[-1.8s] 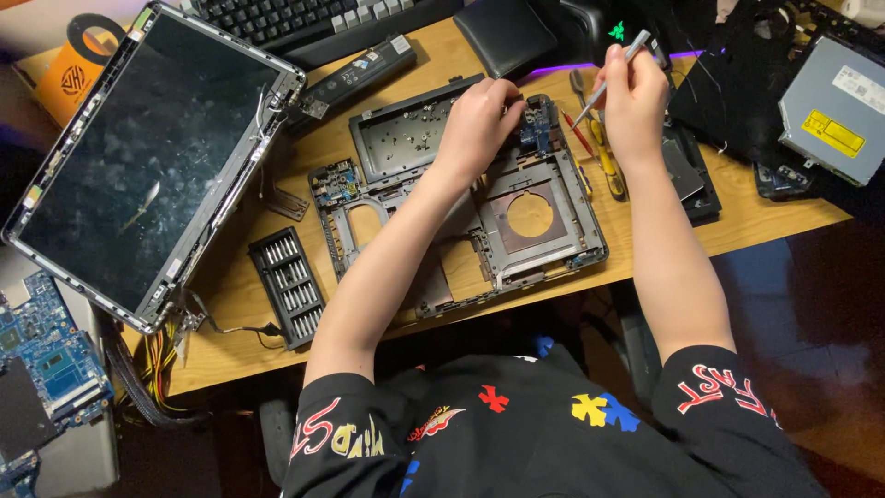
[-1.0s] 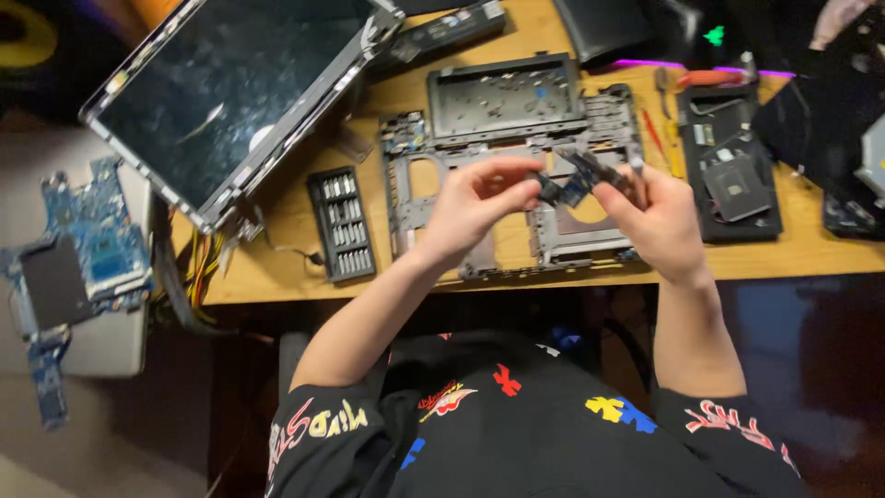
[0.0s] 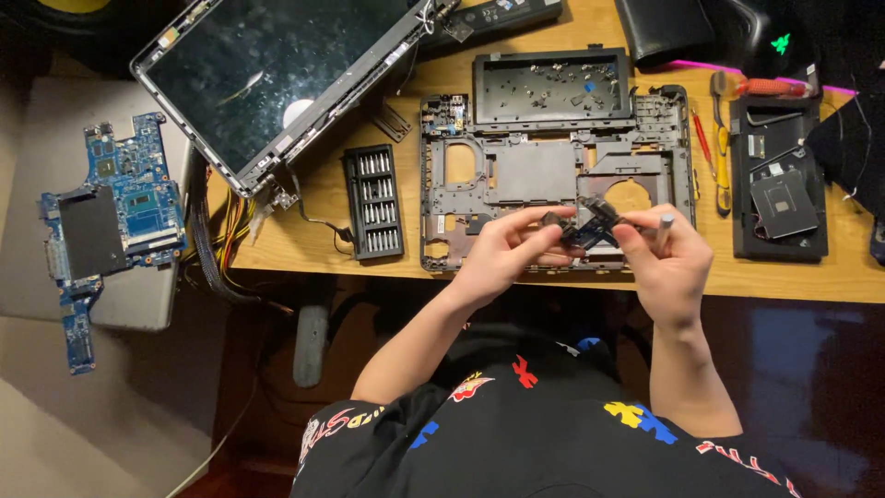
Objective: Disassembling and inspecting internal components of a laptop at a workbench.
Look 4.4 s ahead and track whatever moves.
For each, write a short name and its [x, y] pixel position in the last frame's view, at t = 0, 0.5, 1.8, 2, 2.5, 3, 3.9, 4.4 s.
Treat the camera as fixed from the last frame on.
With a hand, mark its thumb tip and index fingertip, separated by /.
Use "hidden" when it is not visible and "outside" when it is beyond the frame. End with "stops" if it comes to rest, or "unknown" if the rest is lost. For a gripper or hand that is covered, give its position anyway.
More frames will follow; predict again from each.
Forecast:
small blue circuit board: [586, 227] [566, 233] [548, 241] [538, 246] [547, 242] [544, 247] [527, 255] [514, 245]
silver precision screwdriver: [664, 228] [601, 236] [599, 254] [592, 260] [606, 265] [610, 267] [665, 260] [596, 248]
left hand: [555, 234]/[570, 215] [539, 235]/[544, 212] [519, 261]/[546, 212] [491, 234]/[539, 203] [494, 230]/[533, 208] [544, 292]/[544, 203] [493, 249]/[542, 216] [492, 252]/[528, 207]
right hand: [612, 233]/[617, 225] [578, 248]/[586, 231] [572, 279]/[587, 237] [561, 274]/[577, 243] [567, 269]/[587, 229] [566, 279]/[584, 245] [703, 261]/[655, 242] [591, 248]/[604, 239]

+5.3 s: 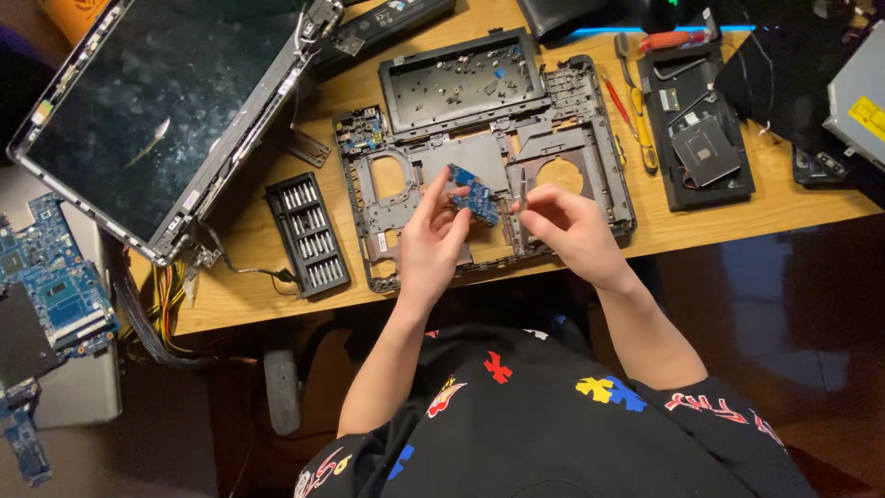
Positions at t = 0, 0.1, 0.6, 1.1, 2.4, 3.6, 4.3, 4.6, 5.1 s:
small blue circuit board: [473, 196] [474, 196] [509, 194] [542, 172] [493, 166] [464, 250] [437, 252] stops
silver precision screwdriver: [523, 194] [522, 190] [501, 220] [455, 232] hidden [281, 236] stops
left hand: [467, 214]/[443, 169] [468, 216]/[452, 173] [488, 227]/[501, 204] [451, 231]/[450, 219] [305, 236]/[285, 225] [455, 259]/[435, 218] [442, 261]/[441, 233] stops
right hand: [524, 220]/[520, 212] [524, 219]/[519, 211] [513, 239]/[509, 229] [538, 203]/[524, 195] [504, 194]/[491, 186] [563, 192]/[552, 165] [627, 153]/[630, 148] [627, 157]/[633, 146] [637, 176]/[623, 162]

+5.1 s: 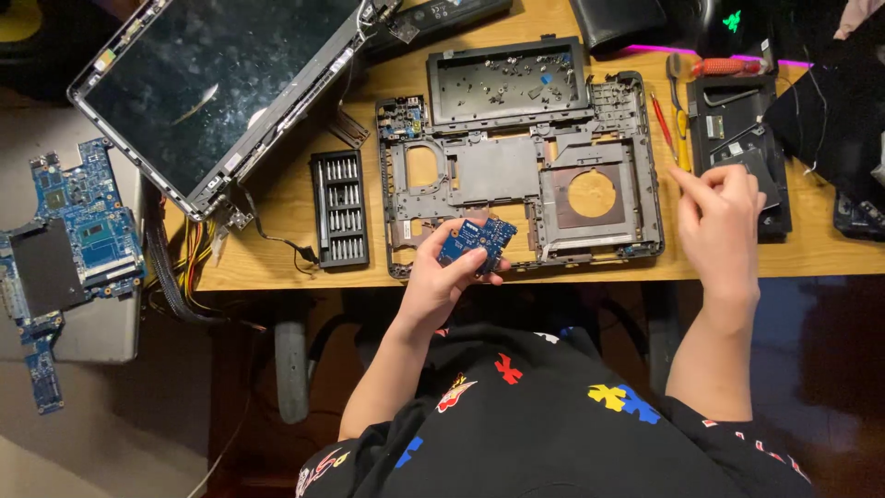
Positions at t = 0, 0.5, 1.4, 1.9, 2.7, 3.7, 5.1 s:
small blue circuit board: [477, 245] [479, 245] [480, 241] [480, 242] [493, 243] [498, 217] [524, 245]
yellow and blue screwdriver: hidden hidden hidden [662, 155] [723, 221] [587, 269] [603, 255]
left hand: [481, 252]/[486, 224] [485, 254]/[489, 226] [484, 250]/[488, 223] [486, 250]/[488, 226] [493, 249]/[504, 237] [466, 220]/[510, 207] [524, 280]/[498, 224]
right hand: [682, 193]/[669, 178] [675, 204]/[662, 184] [679, 198]/[670, 179] [665, 183]/[667, 156] [798, 203]/[777, 186] [568, 262]/[574, 250] [567, 241]/[549, 248]

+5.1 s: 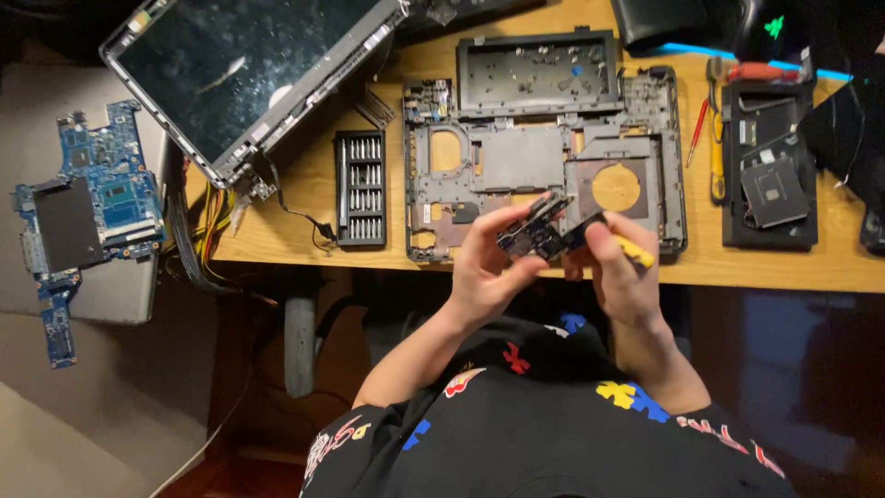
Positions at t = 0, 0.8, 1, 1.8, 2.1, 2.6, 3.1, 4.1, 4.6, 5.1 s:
small blue circuit board: [545, 231] [538, 227] [518, 220] [533, 223] [529, 230] [527, 238] [529, 237] [525, 236] [522, 226] [516, 236]
yellow and blue screwdriver: [625, 246] [636, 246] [661, 289] [609, 290] [600, 296] [606, 302] [607, 303] [592, 297] [584, 294] [600, 297]
left hand: [543, 266]/[521, 207] [519, 264]/[520, 184] [506, 259]/[500, 181] [538, 267]/[502, 189] [532, 282]/[500, 195] [526, 290]/[500, 198] [527, 290]/[500, 200] [522, 287]/[493, 199] [518, 271]/[492, 192] [486, 250]/[489, 205]
right hand: [590, 229]/[570, 237] [604, 218]/[581, 238] [654, 264]/[621, 243] [586, 274]/[578, 263] [577, 284]/[576, 277] [584, 291]/[582, 282] [584, 290]/[582, 283] [571, 299]/[589, 281] [564, 301]/[571, 276] [574, 297]/[579, 279]

